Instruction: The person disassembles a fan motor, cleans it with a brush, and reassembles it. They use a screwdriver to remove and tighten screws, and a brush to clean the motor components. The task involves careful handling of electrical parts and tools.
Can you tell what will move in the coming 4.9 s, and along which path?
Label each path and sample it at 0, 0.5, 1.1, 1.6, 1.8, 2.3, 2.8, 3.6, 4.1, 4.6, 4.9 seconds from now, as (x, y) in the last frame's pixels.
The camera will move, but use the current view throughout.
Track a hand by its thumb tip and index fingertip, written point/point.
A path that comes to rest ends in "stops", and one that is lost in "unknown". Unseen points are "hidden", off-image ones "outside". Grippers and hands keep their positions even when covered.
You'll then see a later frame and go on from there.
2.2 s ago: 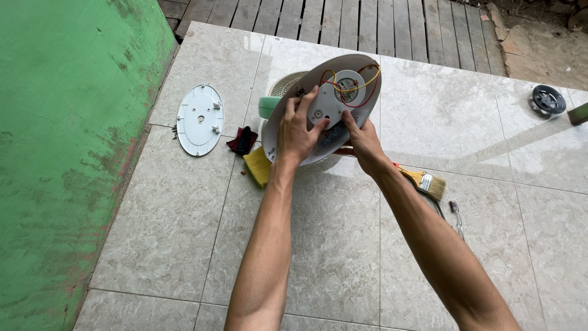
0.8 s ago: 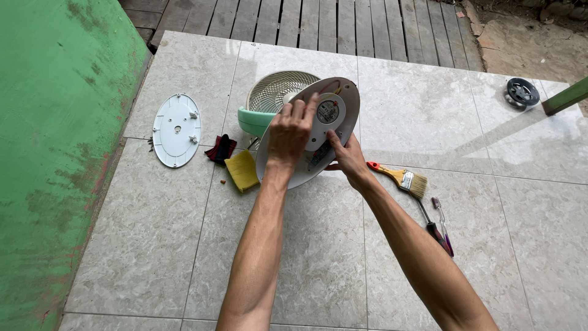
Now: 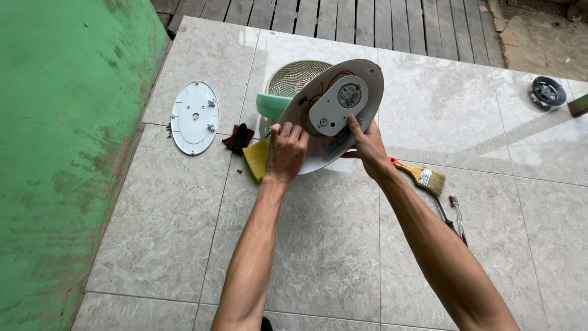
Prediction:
green and white electric fan: (314, 112) (315, 109) (313, 112) (316, 113) (318, 111) (325, 113) (334, 116) (330, 115) (326, 109) stops
left hand: (301, 138)/(301, 141) (322, 119)/(321, 93) (333, 100)/(327, 96) (325, 113)/(328, 93) (321, 123)/(308, 94) (290, 119)/(291, 116) (304, 140)/(306, 99) (311, 122)/(302, 97) (316, 116)/(303, 93) (324, 114)/(309, 93) (327, 111)/(309, 93)
right hand: (350, 116)/(350, 115) (348, 117)/(347, 118) (346, 122)/(344, 122) (348, 123)/(348, 121) (352, 120)/(351, 121) (363, 119)/(363, 118) (378, 119)/(376, 123) (376, 107)/(360, 115) (368, 81)/(354, 92) (361, 57)/(351, 73) (363, 53)/(350, 73)

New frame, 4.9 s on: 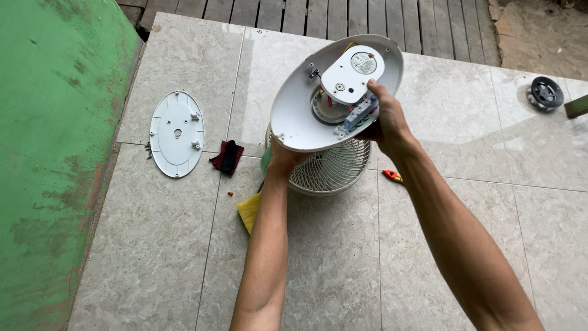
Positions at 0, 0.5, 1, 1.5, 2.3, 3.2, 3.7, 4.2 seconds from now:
green and white electric fan: (326, 124) (334, 119) (329, 123) (338, 118) stops
yellow sponge: (249, 212) (249, 212) (249, 212) (249, 212) (249, 212) (245, 194) (245, 183) (245, 183)
left hand: (328, 141)/(308, 118) (344, 138)/(318, 106) (340, 153)/(312, 118) (302, 167)/(293, 147) (236, 217)/(229, 197) (222, 204)/(215, 189) (222, 196)/(212, 182) (219, 187)/(212, 175)
right hand: (373, 84)/(356, 100) (389, 90)/(367, 113) (385, 115)/(390, 116) (379, 140)/(374, 137) (261, 212)/(268, 195) (244, 193)/(242, 169) (230, 166)/(223, 139) (230, 161)/(232, 141)

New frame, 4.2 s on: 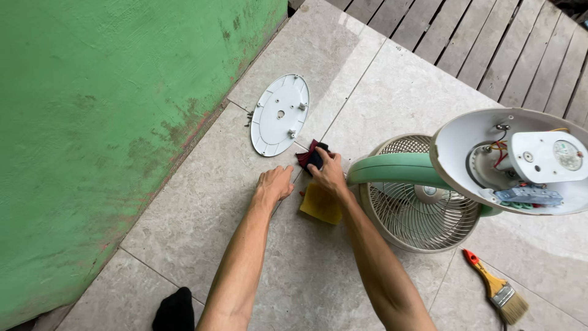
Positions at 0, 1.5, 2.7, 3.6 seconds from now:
white oval cover plate: (279, 115) (279, 115) (300, 94) (299, 114)
left hand: (291, 186)/(288, 171) (254, 144)/(243, 137) (250, 125)/(255, 106) (247, 121)/(248, 118)
right hand: (310, 166)/(320, 147) (289, 140)/(295, 126) (289, 133)/(300, 120) (302, 150)/(318, 136)

